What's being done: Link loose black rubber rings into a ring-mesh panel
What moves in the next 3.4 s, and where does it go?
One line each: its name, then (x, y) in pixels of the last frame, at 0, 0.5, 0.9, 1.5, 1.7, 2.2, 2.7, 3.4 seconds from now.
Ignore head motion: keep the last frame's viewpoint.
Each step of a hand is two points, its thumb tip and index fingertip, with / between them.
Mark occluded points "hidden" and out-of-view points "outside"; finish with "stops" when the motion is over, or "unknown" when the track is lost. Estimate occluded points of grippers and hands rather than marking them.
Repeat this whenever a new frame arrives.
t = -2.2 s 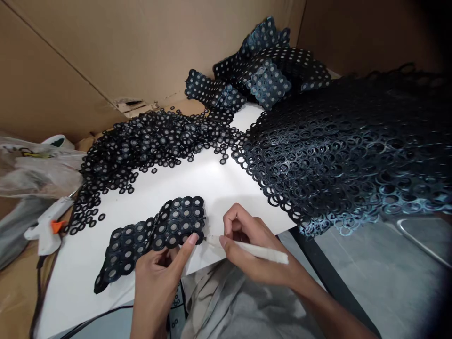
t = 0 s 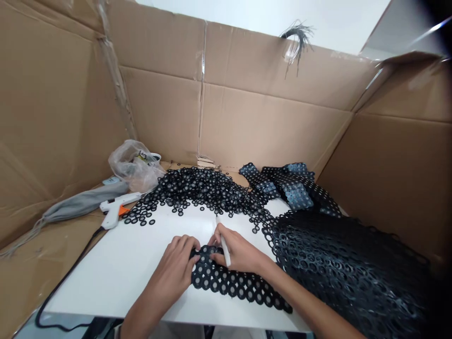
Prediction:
black rubber ring-mesh strip: (237, 281) (243, 265) (246, 263) (243, 258) (246, 258) (232, 239) stops
white craft knife: (223, 245) (240, 223) (243, 223) (250, 224) (251, 231) stops
left hand: (194, 254)/(200, 255) (217, 215)/(222, 215) (230, 214)/(227, 222) (208, 198)/(209, 193) (224, 218)/(230, 214) (216, 236)/(230, 230) (221, 228)/(233, 221) (220, 230)/(233, 223)
right hand: (218, 258)/(219, 245) (227, 229)/(235, 223) (231, 223)/(240, 224) (234, 221)/(245, 224) (234, 225)/(247, 230) (235, 231)/(248, 237) stops

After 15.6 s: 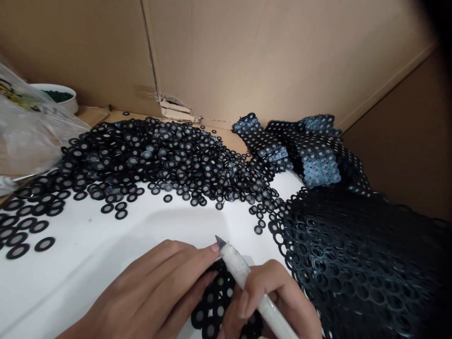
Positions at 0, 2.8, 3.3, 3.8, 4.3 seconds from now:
black rubber ring-mesh strip: (215, 306) (183, 324) stops
white craft knife: (258, 292) hidden (265, 279) stops
left hand: (192, 283)/(213, 264) (209, 247)/(205, 272) stops

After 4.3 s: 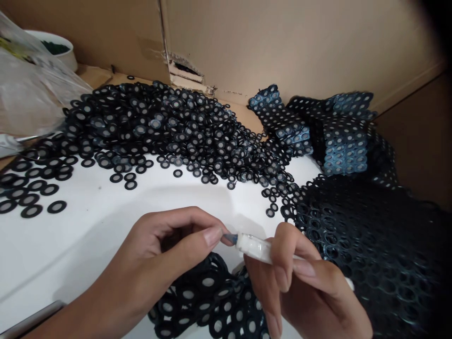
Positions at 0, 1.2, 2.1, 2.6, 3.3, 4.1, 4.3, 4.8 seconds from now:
black rubber ring-mesh strip: (206, 303) (206, 303) (225, 326) (227, 303) (242, 305) (237, 308) (229, 313) (238, 286)
white craft knife: (288, 261) (289, 261) (262, 245) (253, 236) (262, 235) (250, 251) (244, 260) (265, 233)
left hand: (225, 226)/(220, 248) (226, 229)/(220, 252) (207, 210)/(205, 217) (165, 176)/(173, 180) (209, 225)/(228, 216) (215, 233)/(228, 227) (213, 220)/(210, 231) (160, 159)/(163, 148)
right hand: (293, 252)/(287, 287) (294, 254)/(282, 286) (217, 258)/(237, 233) (230, 254)/(238, 237) (235, 233)/(245, 227) (226, 251)/(239, 245) (218, 269)/(229, 256) (235, 227)/(248, 219)

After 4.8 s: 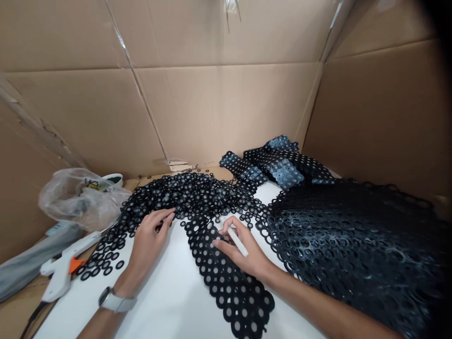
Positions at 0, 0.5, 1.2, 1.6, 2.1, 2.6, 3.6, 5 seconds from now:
black rubber ring-mesh strip: (227, 278) (228, 289) (228, 282) (224, 273) (227, 280) (222, 284) (214, 273) (210, 259)
white craft knife: (237, 241) (236, 243) (236, 245) (238, 237) (241, 243) (237, 257) (239, 245) (240, 233)
left hand: (175, 218)/(176, 213) (197, 225)/(199, 236) (215, 242)/(219, 236) (185, 218)/(184, 214) (209, 248)/(216, 239) (200, 248)/(211, 240) (174, 219)/(181, 220) (194, 229)/(199, 217)

